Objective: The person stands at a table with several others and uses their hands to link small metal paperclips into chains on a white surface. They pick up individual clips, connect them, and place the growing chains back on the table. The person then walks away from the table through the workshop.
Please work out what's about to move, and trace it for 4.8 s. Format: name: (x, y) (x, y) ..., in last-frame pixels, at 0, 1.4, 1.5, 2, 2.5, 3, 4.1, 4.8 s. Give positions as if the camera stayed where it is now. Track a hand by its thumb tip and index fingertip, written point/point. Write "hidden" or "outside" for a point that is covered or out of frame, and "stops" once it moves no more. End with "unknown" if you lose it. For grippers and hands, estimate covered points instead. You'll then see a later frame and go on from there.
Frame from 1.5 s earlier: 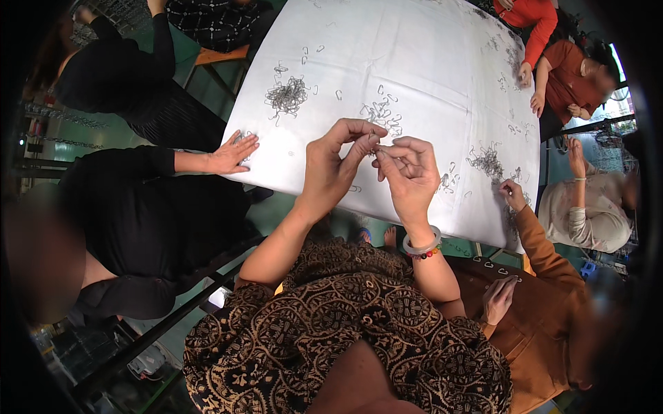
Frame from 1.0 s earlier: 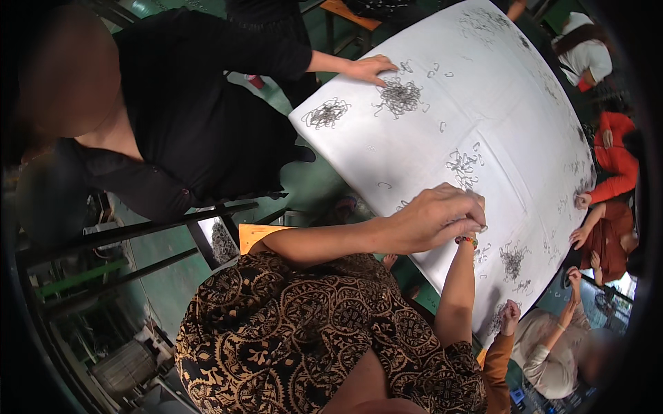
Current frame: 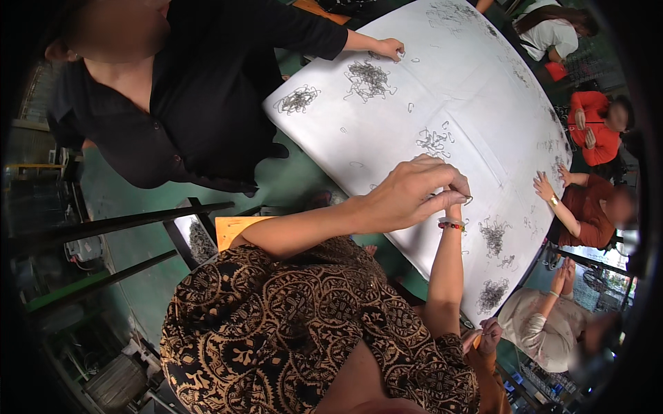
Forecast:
chain of linked metal clips: (468, 200) (454, 199) (453, 196) (462, 219) (473, 221) (466, 232) (476, 223) (472, 223)
left hand: (456, 202)/(463, 193) (451, 192)/(454, 183) (449, 191)/(459, 171) (315, 134)/(311, 116) (317, 114)/(316, 97) (328, 140)/(329, 120) (323, 151)/(328, 141) (317, 159)/(314, 140)
right hand: (440, 170)/(442, 164) (475, 192)/(496, 184) (482, 198)/(502, 191) (533, 236)/(551, 228) (530, 253)/(549, 246) (533, 256)/(552, 249) (519, 249)/(537, 240) (520, 244)/(539, 235)

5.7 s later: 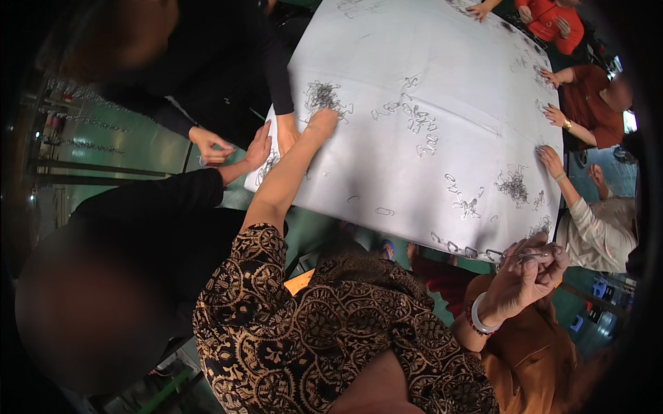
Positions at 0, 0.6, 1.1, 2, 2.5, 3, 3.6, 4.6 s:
chain of linked metal clips: (482, 253) (517, 224) (494, 239) (490, 298) (453, 293) (428, 289) (404, 312) (385, 279)
metal clip: hidden hidden hidden (470, 208) (479, 199) (434, 291) hidden hidden
thin wire hook: hidden (356, 113) (504, 214) hidden hidden hidden hidden hidden
left hand: (327, 122)/(329, 122) (351, 121)/(354, 118) (499, 208)/(509, 203) (473, 339)/(451, 322) (416, 313)/(419, 313) (418, 290)/(419, 284) (320, 182)/(321, 178) (324, 163)/(325, 162)
right hand: (528, 260)/(555, 245) (542, 213)/(564, 195) (499, 227)/(519, 217) (463, 212)/(468, 210) (482, 202)/(485, 192) (438, 291)/(444, 284) (420, 310)/(427, 305) (410, 286)/(418, 277)

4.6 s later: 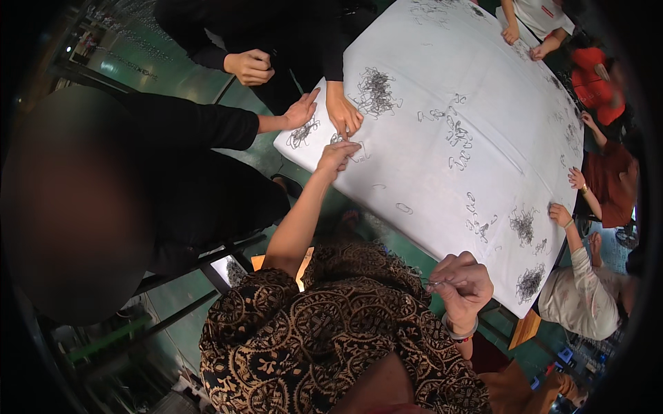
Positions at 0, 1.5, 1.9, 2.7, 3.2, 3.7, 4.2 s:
chain of linked metal clips: (414, 271) (413, 246) (416, 247) (423, 251) (411, 255) (416, 255) (409, 250)
thin wire hook: hidden hidden hidden hidden (355, 144) (418, 249) (408, 249)
left hand: (357, 148)/(357, 148) (320, 141)/(331, 129) (321, 140)/(329, 132) (350, 145)/(345, 143) (357, 147)/(356, 149) (407, 243)/(411, 238) (400, 247)/(403, 244)
right hand: (437, 283)/(447, 276) (444, 277)/(452, 271) (450, 277)/(459, 271) (454, 286)/(461, 281) (435, 280)/(446, 276) (428, 252)/(438, 234) (409, 263)/(418, 245)

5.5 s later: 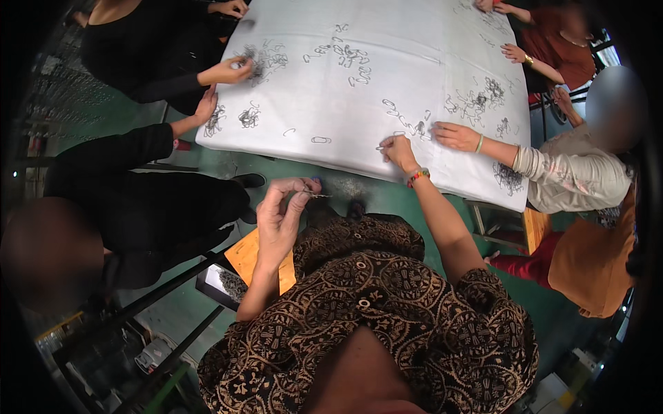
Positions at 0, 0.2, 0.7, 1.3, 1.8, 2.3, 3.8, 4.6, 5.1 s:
chain of linked metal clips: (342, 193) (333, 184) (320, 179) (314, 164) (303, 170) (306, 160) (307, 165) (318, 173) (306, 176)
metal clip: (381, 147) (366, 139) (316, 162) (307, 149) hidden hidden hidden hidden hidden
metal clip: hidden hidden hidden hidden hidden hidden hidden (393, 121) (303, 164)
left hand: (306, 193)/(305, 188) (315, 190)/(315, 185) (316, 173)/(314, 168) (309, 170)/(306, 165) (259, 91)/(261, 90) (251, 87)/(250, 89) (292, 161)/(294, 155) (282, 184)/(279, 178) (303, 171)/(304, 166)
right hand: (383, 146)/(382, 145) (373, 143)/(370, 143) (326, 169)/(322, 154) (316, 158)/(316, 140) (313, 180)/(315, 170) (319, 178)/(326, 167) (314, 167)/(315, 152) (393, 125)/(390, 123) (310, 165)/(288, 146)

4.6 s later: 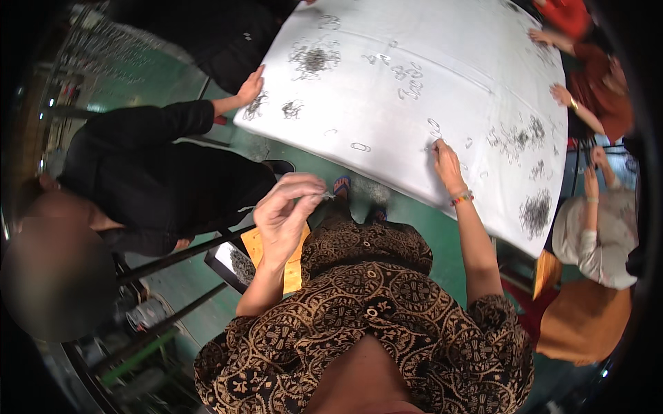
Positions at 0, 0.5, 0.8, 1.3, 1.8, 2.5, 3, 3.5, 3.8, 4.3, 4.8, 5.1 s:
chain of linked metal clips: (357, 194) (343, 194) (333, 178) (287, 172) (283, 149) (290, 173) (311, 175) (329, 182) (331, 184) (335, 183) (286, 186) (284, 172)
metal clip: (434, 146) (346, 185) (332, 171) hidden hidden hidden hidden hidden hidden hidden hidden hidden
metal clip: hidden hidden hidden hidden hidden hidden hidden (459, 142) (334, 181) (329, 180) hidden hidden
left hand: (319, 197)/(318, 191) (341, 185)/(343, 180) (335, 180)/(337, 175) (293, 90)/(296, 86) (297, 77)/(298, 78) (280, 147)/(280, 139) (260, 174)/(262, 169) (282, 177)/(284, 172) (318, 172)/(319, 164) (332, 178)/(334, 164) (302, 75)/(302, 78) (292, 72)/(292, 72)
right hand: (433, 150)/(431, 147) (353, 187)/(334, 163) (344, 168)/(332, 147) (319, 177)/(295, 165) (301, 157)/(293, 146) (298, 143)/(293, 137) (416, 148)/(412, 137) (457, 143)/(454, 141) (349, 166)/(335, 155) (347, 180)/(334, 173) (335, 195)/(334, 188) (328, 171)/(319, 164)

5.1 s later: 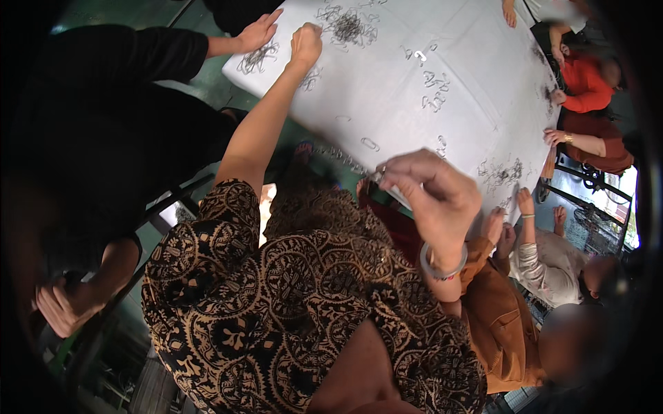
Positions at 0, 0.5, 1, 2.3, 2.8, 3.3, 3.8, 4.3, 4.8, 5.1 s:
chain of linked metal clips: (347, 160) (356, 130) (374, 147) (147, 130) (158, 104) (181, 107) (116, 47) (116, 47) (116, 47) hidden
metal clip: hidden hidden hidden (439, 157) (443, 140) (460, 152) (452, 155) (392, 189) (388, 179) (389, 176)
thin wire hook: (317, 28) (378, 99) hidden hidden hidden hidden hidden hidden hidden hidden
left hand: (318, 35)/(317, 35) (368, 106)/(369, 93) (338, 113)/(340, 103) (79, 72)/(75, 64) (101, 62)/(90, 79) (113, 52)/(102, 74) (117, 78)/(103, 87) (330, 57)/(332, 54) (269, 70)/(272, 61) (322, 60)/(318, 58)
right hand: (394, 174)/(392, 167) (384, 109)/(381, 98) (415, 117)/(420, 95) (443, 156)/(441, 152) (447, 146)/(447, 141) (467, 156)/(469, 152) (460, 156)/(460, 150) (401, 183)/(401, 182) (396, 178)/(396, 173) (396, 175)/(394, 170)

